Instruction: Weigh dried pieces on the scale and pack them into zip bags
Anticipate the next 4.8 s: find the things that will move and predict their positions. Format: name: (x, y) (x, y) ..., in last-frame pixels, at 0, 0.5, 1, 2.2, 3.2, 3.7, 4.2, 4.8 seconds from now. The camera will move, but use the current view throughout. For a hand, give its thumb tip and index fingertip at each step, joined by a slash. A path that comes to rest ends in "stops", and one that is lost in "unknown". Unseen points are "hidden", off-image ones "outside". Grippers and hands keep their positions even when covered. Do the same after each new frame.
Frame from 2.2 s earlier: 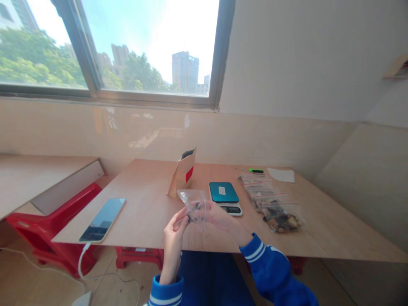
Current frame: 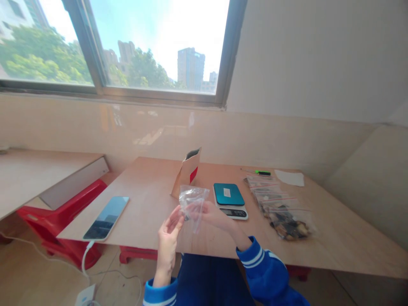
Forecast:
clear plastic zip bag: (193, 207) (195, 215) (198, 213) (188, 219) (187, 220) (187, 219) (187, 219) (173, 216)
small dark dried piece: (187, 218) (190, 223) (193, 225) hidden (182, 225) (183, 224) hidden hidden
left hand: (184, 217)/(180, 208) (185, 216)/(181, 212) (189, 223)/(183, 211) unknown
right hand: (189, 215)/(185, 213) (191, 217)/(185, 218) (194, 214)/(186, 212) (195, 225)/(190, 220) (184, 225)/(183, 221) (183, 224)/(181, 225) (184, 223)/(182, 222) (194, 152)/(190, 152)

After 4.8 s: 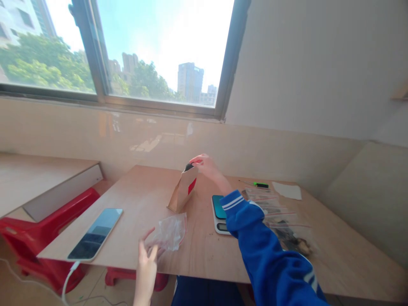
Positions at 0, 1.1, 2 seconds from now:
clear plastic zip bag: (170, 232) (180, 232) (188, 246)
left hand: (158, 241)/(153, 232) (166, 237)/(170, 234) (178, 236)/(177, 226)
right hand: (194, 163)/(190, 163) (188, 242)/(189, 234) (213, 240)/(210, 225)

